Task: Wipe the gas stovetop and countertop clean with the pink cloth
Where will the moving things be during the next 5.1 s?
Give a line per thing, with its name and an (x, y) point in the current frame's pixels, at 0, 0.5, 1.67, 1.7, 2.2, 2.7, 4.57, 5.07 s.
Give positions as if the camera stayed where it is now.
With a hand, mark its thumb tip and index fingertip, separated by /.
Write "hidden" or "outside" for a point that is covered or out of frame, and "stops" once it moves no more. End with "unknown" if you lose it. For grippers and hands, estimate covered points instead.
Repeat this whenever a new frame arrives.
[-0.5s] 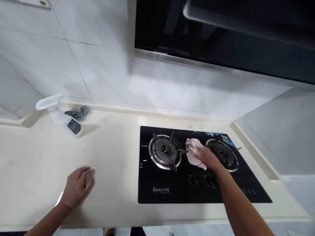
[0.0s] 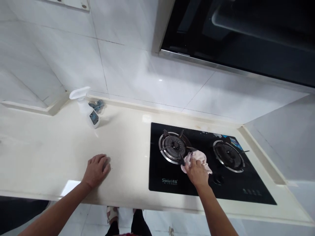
pink cloth: hidden (153, 181) (196, 229) (198, 232) (125, 182) (124, 171) (124, 128) (76, 177)
left hand: (108, 165)/(109, 160) (107, 166)/(108, 161) (85, 195)/(89, 193) (87, 195)/(91, 193) (85, 201)/(89, 197) (117, 203)/(120, 189) (127, 133)/(125, 124) (75, 191)/(75, 176)

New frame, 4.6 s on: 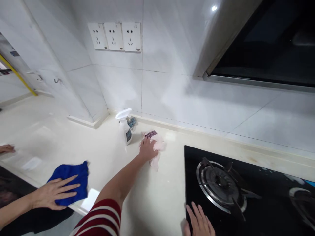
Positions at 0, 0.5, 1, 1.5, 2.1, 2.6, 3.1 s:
pink cloth: (154, 146) (107, 192) (120, 178) (160, 151) (171, 213) (121, 202) (163, 184)
left hand: (157, 152)/(156, 142) (105, 209)/(107, 191) (122, 185)/(123, 171) (167, 158)/(164, 147) outside/(180, 221) (119, 225)/(125, 205) (172, 204)/(170, 184)

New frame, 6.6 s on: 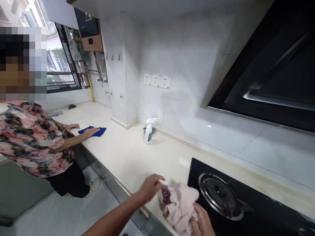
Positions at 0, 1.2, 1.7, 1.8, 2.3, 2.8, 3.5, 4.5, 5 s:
pink cloth: hidden (177, 192) (195, 209) (200, 213) outside (165, 200) (155, 196) (142, 183) (143, 190)
left hand: (160, 187)/(164, 183) (139, 174)/(141, 170) (140, 174)/(141, 170) (140, 174)/(142, 170) (140, 175)/(142, 170) (140, 176)/(142, 171) (139, 174)/(141, 172) (132, 171)/(135, 167) (139, 198)/(142, 185)

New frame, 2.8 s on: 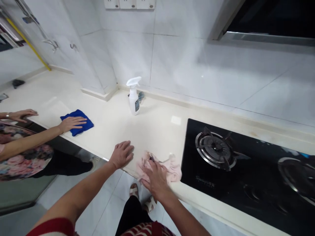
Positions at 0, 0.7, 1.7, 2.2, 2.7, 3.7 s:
pink cloth: (161, 170) (151, 169) (134, 162) (137, 166) (134, 168) (149, 147)
left hand: (131, 154)/(133, 148) (130, 152)/(132, 149) (120, 153)/(122, 147) (134, 175)/(135, 161) (132, 165)/(132, 161) (126, 144)/(127, 138)
right hand: (154, 176)/(157, 168) (135, 182)/(131, 172) (119, 175)/(118, 162) (140, 175)/(142, 163) (143, 170)/(144, 161) (149, 160)/(147, 158)

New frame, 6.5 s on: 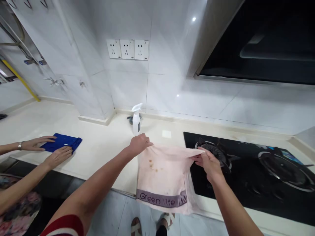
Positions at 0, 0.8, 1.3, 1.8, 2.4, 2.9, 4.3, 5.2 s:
pink cloth: (166, 177) (168, 178) (166, 173) (162, 155) (145, 179) (165, 184) (176, 148) (182, 175)
left hand: (152, 142)/(147, 145) (141, 189)/(137, 191) (129, 171)/(129, 165) (128, 174)/(127, 162) (122, 171)/(122, 162) (128, 174)/(129, 165) (127, 172)/(129, 166) (127, 171)/(129, 165)
right hand: (203, 146)/(204, 144) (205, 204)/(203, 203) (168, 162)/(176, 159) (153, 140)/(160, 135) (130, 193)/(121, 184) (156, 192)/(150, 179) (175, 139)/(177, 134) (182, 165)/(183, 157)

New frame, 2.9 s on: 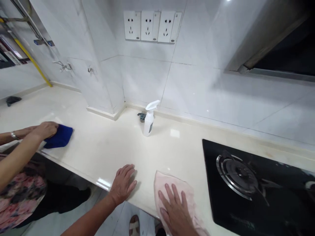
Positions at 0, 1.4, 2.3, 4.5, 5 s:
pink cloth: (176, 200) (191, 155) (196, 191) hidden outside
left hand: (134, 180)/(136, 171) (133, 177)/(136, 170) (133, 175)/(135, 168) (135, 174)/(135, 167) (135, 174)/(136, 167)
right hand: (164, 206)/(159, 191) (191, 145)/(194, 139) (198, 179)/(199, 169) unknown

